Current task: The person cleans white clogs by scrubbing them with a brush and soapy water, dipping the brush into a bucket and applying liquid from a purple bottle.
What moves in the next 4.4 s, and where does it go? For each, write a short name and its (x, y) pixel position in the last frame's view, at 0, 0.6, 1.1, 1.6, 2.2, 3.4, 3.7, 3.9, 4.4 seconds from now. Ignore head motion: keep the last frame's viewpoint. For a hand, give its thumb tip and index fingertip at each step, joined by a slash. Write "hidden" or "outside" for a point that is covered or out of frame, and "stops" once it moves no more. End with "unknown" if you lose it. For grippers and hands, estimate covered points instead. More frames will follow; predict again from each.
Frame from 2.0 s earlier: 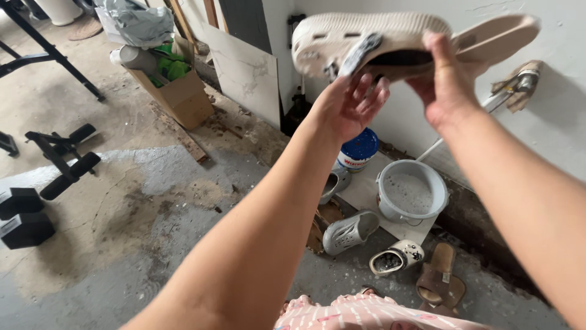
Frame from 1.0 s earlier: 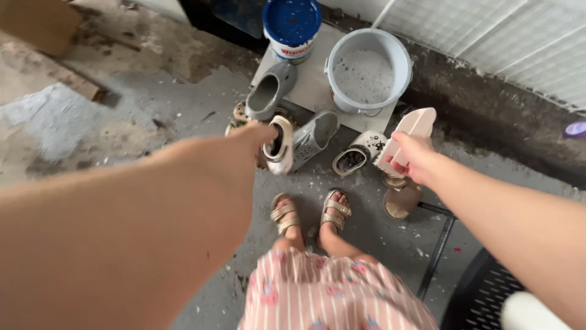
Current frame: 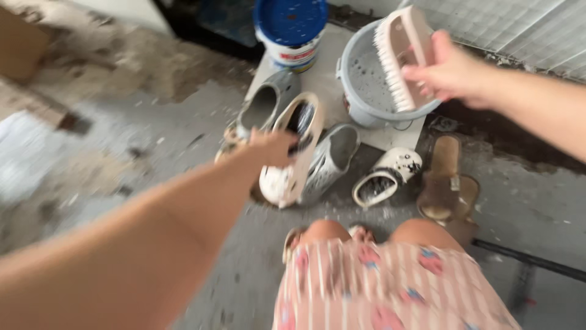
beige scrub brush with handle: (405, 57) outside hidden hidden hidden hidden hidden hidden hidden
left hand: (293, 165)/(301, 141) (275, 52)/(257, 32) unknown
right hand: (408, 66)/(420, 46) (347, 20)/outside unknown

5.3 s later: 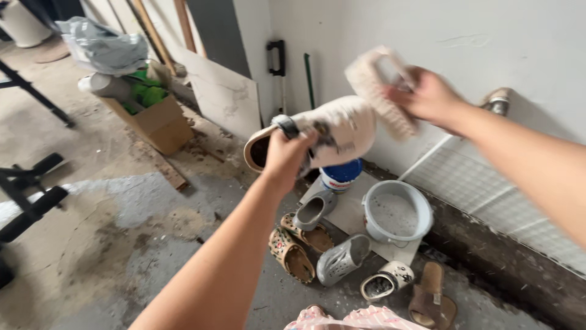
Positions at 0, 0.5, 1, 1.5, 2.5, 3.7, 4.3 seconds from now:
white clog with dark strap: (319, 136) (304, 94) (312, 86) (326, 103) (313, 105) (347, 139) (321, 137)
beige scrub brush with handle: (383, 90) (346, 147) (362, 140) (352, 66) (360, 85) (424, 79) (361, 135)
left hand: (318, 132)/(316, 133) (293, 93)/(301, 91) (306, 87)/(314, 80) (313, 98)/(320, 96) (330, 106)/(338, 108) (361, 152)/(355, 141) (329, 122)/(342, 126)
right hand: (387, 92)/(397, 86) (335, 138)/(356, 120) (358, 147)/(372, 139) (345, 79)/(368, 67) (359, 110)/(378, 90) (414, 67)/(428, 80) (358, 138)/(383, 132)

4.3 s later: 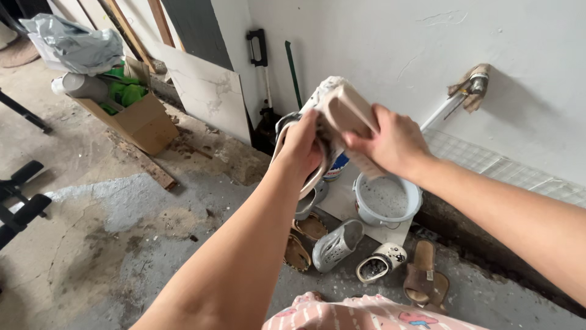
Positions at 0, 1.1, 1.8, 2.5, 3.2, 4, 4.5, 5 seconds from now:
white clog with dark strap: (311, 128) (325, 132) (336, 136) (321, 86) (306, 100) (316, 147) (268, 166) (253, 191)
beige scrub brush with handle: (351, 124) (388, 112) (387, 122) (357, 138) (384, 93) (292, 80) (316, 99) (302, 123)
left hand: (319, 112)/(332, 116) (349, 151)/(343, 150) (350, 151)/(342, 151) (308, 90)/(314, 84) (280, 107)/(286, 94) (320, 154)/(281, 128) (265, 160)/(259, 145) (247, 181)/(237, 169)
right hand: (348, 126)/(372, 120) (381, 120)/(391, 110) (386, 134)/(394, 121) (350, 142)/(363, 150) (347, 134)/(389, 113) (316, 125)/(318, 83) (310, 123)/(324, 89) (290, 140)/(311, 114)

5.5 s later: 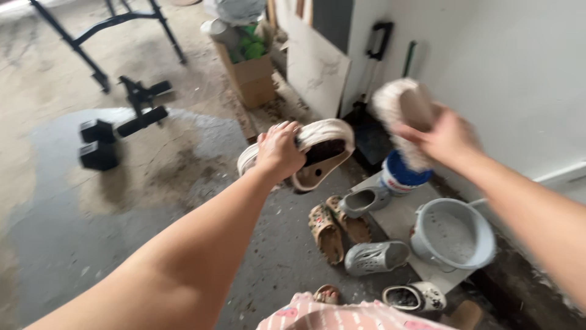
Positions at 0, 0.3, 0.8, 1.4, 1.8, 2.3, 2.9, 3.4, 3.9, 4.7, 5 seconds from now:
white clog with dark strap: (307, 154) (305, 148) (281, 154) (197, 198) (199, 201) (219, 210) (177, 260) outside outside outside outside
beige scrub brush with handle: (406, 119) (345, 110) (326, 109) (276, 134) (239, 139) (194, 165) (274, 164) (187, 247) (146, 314) (90, 308) (99, 310)
left hand: (301, 155)/(300, 129) (300, 152)/(302, 124) (286, 144)/(267, 126) (197, 174)/(172, 168) (201, 172)/(180, 167) (210, 178)/(186, 172) (181, 245)/(146, 241) outside outside outside outside
right hand: (396, 133)/(418, 114) (339, 136)/(355, 112) (328, 114)/(351, 112) (270, 137)/(269, 116) (243, 152)/(234, 125) (198, 179)/(197, 151) (267, 170)/(276, 150) (162, 262)/(172, 234) outside/(131, 305) (80, 328)/(69, 291) (83, 327)/(77, 290)

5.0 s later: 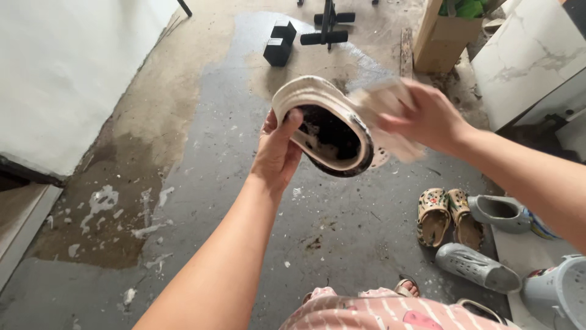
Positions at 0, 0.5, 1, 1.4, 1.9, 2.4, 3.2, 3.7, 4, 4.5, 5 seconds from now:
white clog with dark strap: (328, 126) (365, 116) (370, 145) (368, 119) (379, 114) (349, 104) (460, 106) (509, 83) (532, 109) (506, 100) (477, 109)
beige scrub brush with handle: (389, 117) (413, 112) (408, 80) (467, 91) (447, 165) (423, 111) (513, 81) (545, 19) (538, 27) (575, 54) (583, 75)
left hand: (299, 111)/(293, 96) (355, 98)/(348, 84) (380, 115)/(366, 102) (377, 96)/(371, 76) (362, 88)/(358, 76) (314, 82)/(313, 72) (452, 94)/(421, 96) (475, 69)/(512, 91) (516, 57)/(565, 75) (509, 73)/(516, 79) (467, 89)/(481, 94)
right hand: (379, 121)/(381, 97) (412, 99)/(424, 100) (390, 82)/(407, 70) (456, 76)/(467, 88) (425, 147)/(435, 145) (402, 94)/(406, 86) (484, 92)/(531, 58) (536, 60)/(550, 12) (549, 74)/(556, 25) (549, 56)/(562, 31) (561, 75)/(570, 58)

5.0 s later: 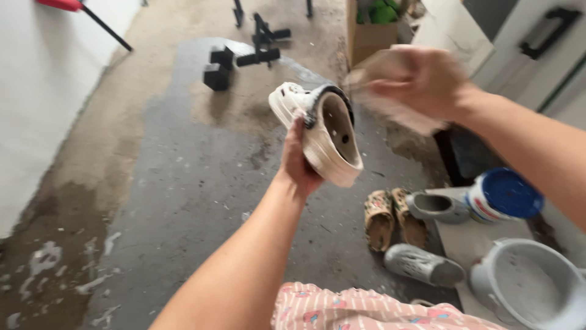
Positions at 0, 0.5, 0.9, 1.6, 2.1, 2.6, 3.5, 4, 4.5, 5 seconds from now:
white clog with dark strap: (319, 130) (321, 138) (324, 133) (348, 143) (351, 134) (361, 133) (331, 118) (336, 114) (327, 130) (322, 124)
beige scrub brush with handle: (394, 90) (388, 138) (378, 163) (381, 148) (417, 178) (399, 166) (391, 187) (367, 154) (396, 122) (397, 126)
left hand: (298, 114)/(325, 114) (303, 122)/(326, 115) (312, 114)/(339, 121) (340, 121)/(362, 134) (341, 119)/(365, 122) (346, 116)/(374, 120) (317, 106)/(339, 99) (336, 111)/(349, 114) (345, 118)/(354, 119) (344, 120)/(299, 136)
right hand: (372, 93)/(384, 74) (366, 118)/(381, 122) (357, 162)/(356, 144) (383, 172)/(383, 148) (387, 174)/(392, 164) (375, 122)/(379, 139) (365, 181)/(375, 165) (364, 176)/(383, 152) (380, 131)/(399, 118) (382, 136)/(402, 116)

